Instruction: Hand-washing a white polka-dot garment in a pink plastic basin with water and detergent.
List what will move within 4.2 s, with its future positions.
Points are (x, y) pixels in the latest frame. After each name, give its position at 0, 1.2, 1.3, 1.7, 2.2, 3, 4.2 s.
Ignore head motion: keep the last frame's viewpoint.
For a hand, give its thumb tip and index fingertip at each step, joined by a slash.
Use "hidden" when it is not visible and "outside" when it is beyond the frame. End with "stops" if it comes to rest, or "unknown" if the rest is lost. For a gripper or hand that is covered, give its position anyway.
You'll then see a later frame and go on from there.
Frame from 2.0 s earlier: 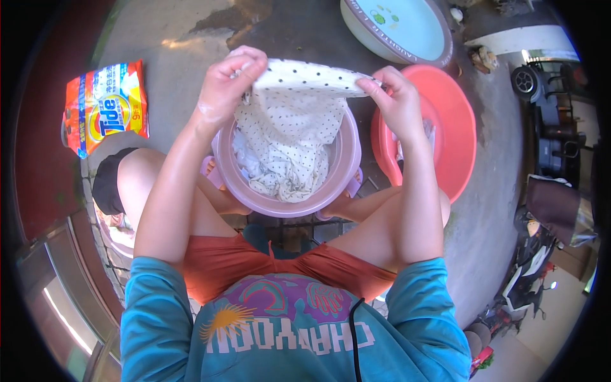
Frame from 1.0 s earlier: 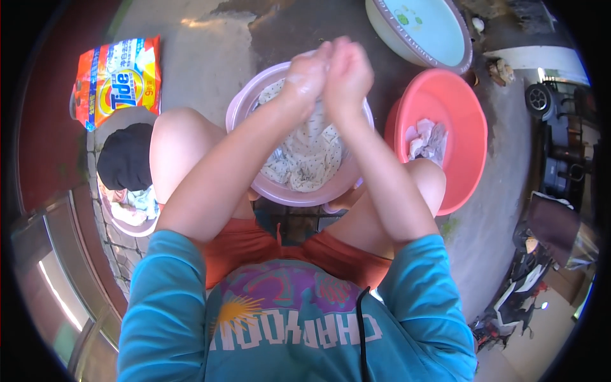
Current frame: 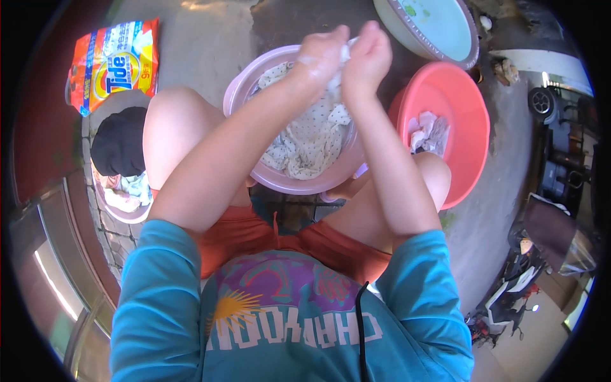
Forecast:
white polka-dot garment: (310, 126) (330, 96) (328, 98) (317, 117) (320, 119) (332, 86) (310, 97)
left hand: (344, 22)/(348, 43) (329, 56)/(316, 45) (325, 58)/(318, 48) (321, 57)/(322, 49) (335, 73)/(328, 62) (273, 7)/(281, 12) outside
right hand: (357, 32)/(354, 41) (448, 44)/(429, 50) (446, 46)/(428, 51) (342, 62)/(326, 76) (359, 64)/(346, 63) (435, 71)/(421, 60) (332, 93)/(332, 87)

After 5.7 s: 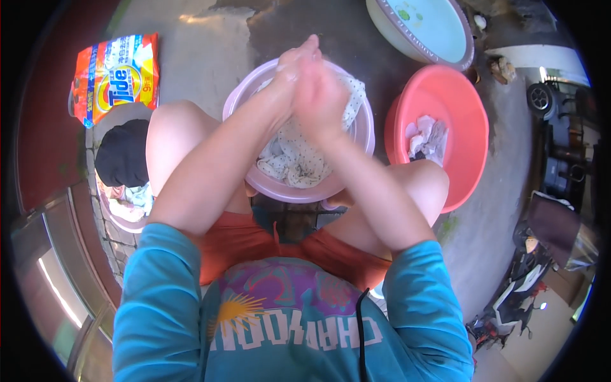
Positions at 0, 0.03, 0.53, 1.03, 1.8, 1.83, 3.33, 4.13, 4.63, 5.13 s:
white polka-dot garment: (296, 148) (302, 142) (305, 116) (303, 114) (307, 111) (310, 111) (329, 130) (304, 105) (330, 108) (334, 111)
left hand: (325, 39)/(335, 57) (328, 42)/(337, 60) (286, 15)/(293, 34) (247, 2)/(267, 26) (231, 8)/(256, 25) (238, 12)/(260, 29) (306, 44)/(311, 63) (258, 18)/(276, 29) (308, 43)/(312, 60) (314, 55)/(323, 72)
right hand: (347, 36)/(341, 57) (348, 35)/(342, 56) (339, 47)/(352, 44) (322, 72)/(322, 72) (323, 82)/(321, 79) (319, 81)/(317, 79) (313, 63)/(310, 76) (347, 79)/(341, 75) (310, 59)/(311, 67) (309, 68)/(307, 88)

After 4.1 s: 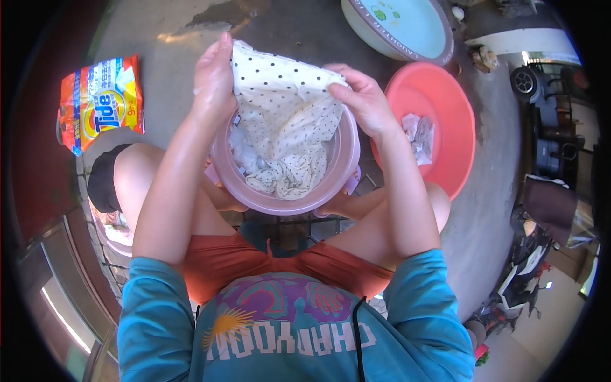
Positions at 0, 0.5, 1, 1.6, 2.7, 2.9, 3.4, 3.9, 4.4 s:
white polka-dot garment: (284, 119) (311, 119) (314, 122) (302, 141) (299, 156) (287, 161) (299, 136) (305, 116) (284, 172)
left hand: (231, 35)/(251, 44) (283, 55)/(289, 72) (290, 67)/(301, 83) (318, 59)/(318, 80) (300, 59)/(309, 83) (282, 69)/(302, 89) (302, 48)/(321, 72) (285, 62)/(283, 70) (283, 55)/(295, 70)
right hand: (325, 89)/(319, 85) (288, 71)/(289, 78) (285, 83)/(285, 103) (324, 51)/(319, 68) (319, 55)/(318, 71) (305, 59)/(306, 73) (326, 44)/(325, 67) (396, 59)/(362, 47) (276, 81)/(285, 88)

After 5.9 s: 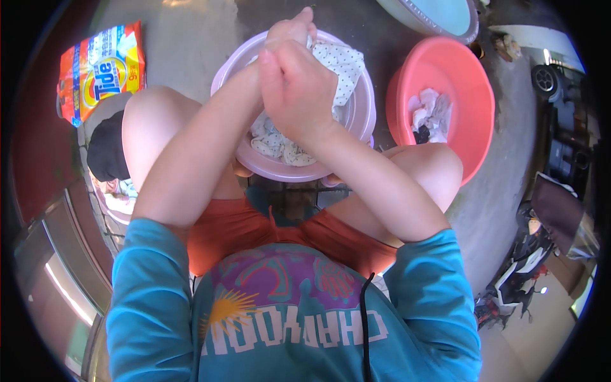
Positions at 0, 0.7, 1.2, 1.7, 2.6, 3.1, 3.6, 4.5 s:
white polka-dot garment: (320, 105) (326, 83) (313, 124) (307, 123) (284, 124) (292, 123) (290, 126) (303, 131)
left hand: (310, 15)/(324, 31) (317, 40)/(313, 39) (324, 8)/(335, 28) (315, 15)/(330, 35) outside/(322, 20) (316, 2)/(331, 30) (316, 3)/(323, 32) (326, 8)/(328, 28)
right hand: (286, 40)/(301, 45) (401, 33)/(397, 32) (314, 44)/(319, 50) (321, 15)/(326, 34) (332, 18)/(331, 33) (350, 10)/(340, 27) (338, 16)/(323, 33) (340, 9)/(321, 22)

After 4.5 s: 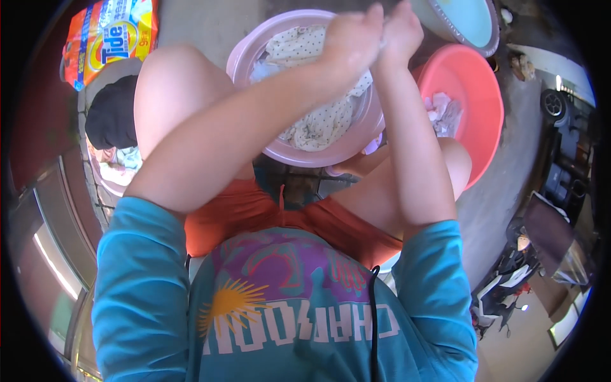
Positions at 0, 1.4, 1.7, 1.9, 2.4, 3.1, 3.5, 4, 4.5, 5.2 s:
white polka-dot garment: (320, 115) (302, 110) (307, 110) (329, 90) (333, 68) (343, 74) (341, 66) (359, 54) (358, 74) (313, 112)
left hand: outside/(356, 15) outside outside outside/(372, 2) outside (357, 2)/(345, 27) outside/(342, 6) outside/(346, 3) outside/(360, 8) outside/(344, 7)
right hand: outside/(357, 7) (360, 2)/(348, 14) outside outside/(403, 5) (347, 65)/(342, 55) (376, 40)/(388, 35) (397, 37)/(386, 37) (322, 56)/(317, 48) (333, 8)/(334, 17) (300, 21)/(305, 29)

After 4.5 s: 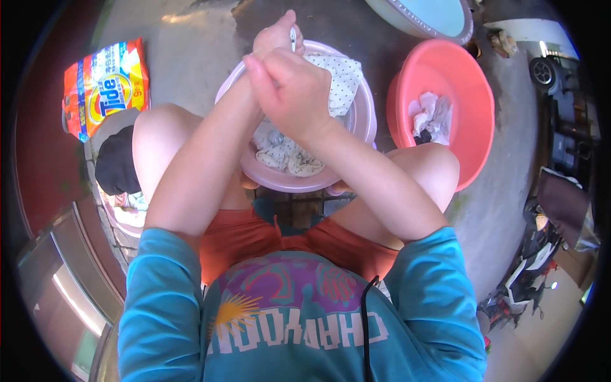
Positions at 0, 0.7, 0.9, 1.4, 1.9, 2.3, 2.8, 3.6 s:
white polka-dot garment: (329, 100) (292, 145) (301, 132) (315, 121) (315, 103) (303, 93) (299, 128) (320, 110)
left hand: (307, 19)/(320, 36) (288, 19)/(303, 40) (301, 23)/(311, 41) (330, 18)/(339, 38) (316, 45)/(313, 48) outside/(273, 4) (265, 6)/(282, 17) (345, 25)/(344, 38)
right hand: (291, 45)/(296, 53) (263, 65)/(270, 71) (323, 18)/(322, 32) (350, 11)/(344, 25) (363, 14)/(353, 34) (325, 72)/(324, 62) (308, 56)/(301, 59) (376, 4)/(364, 16)

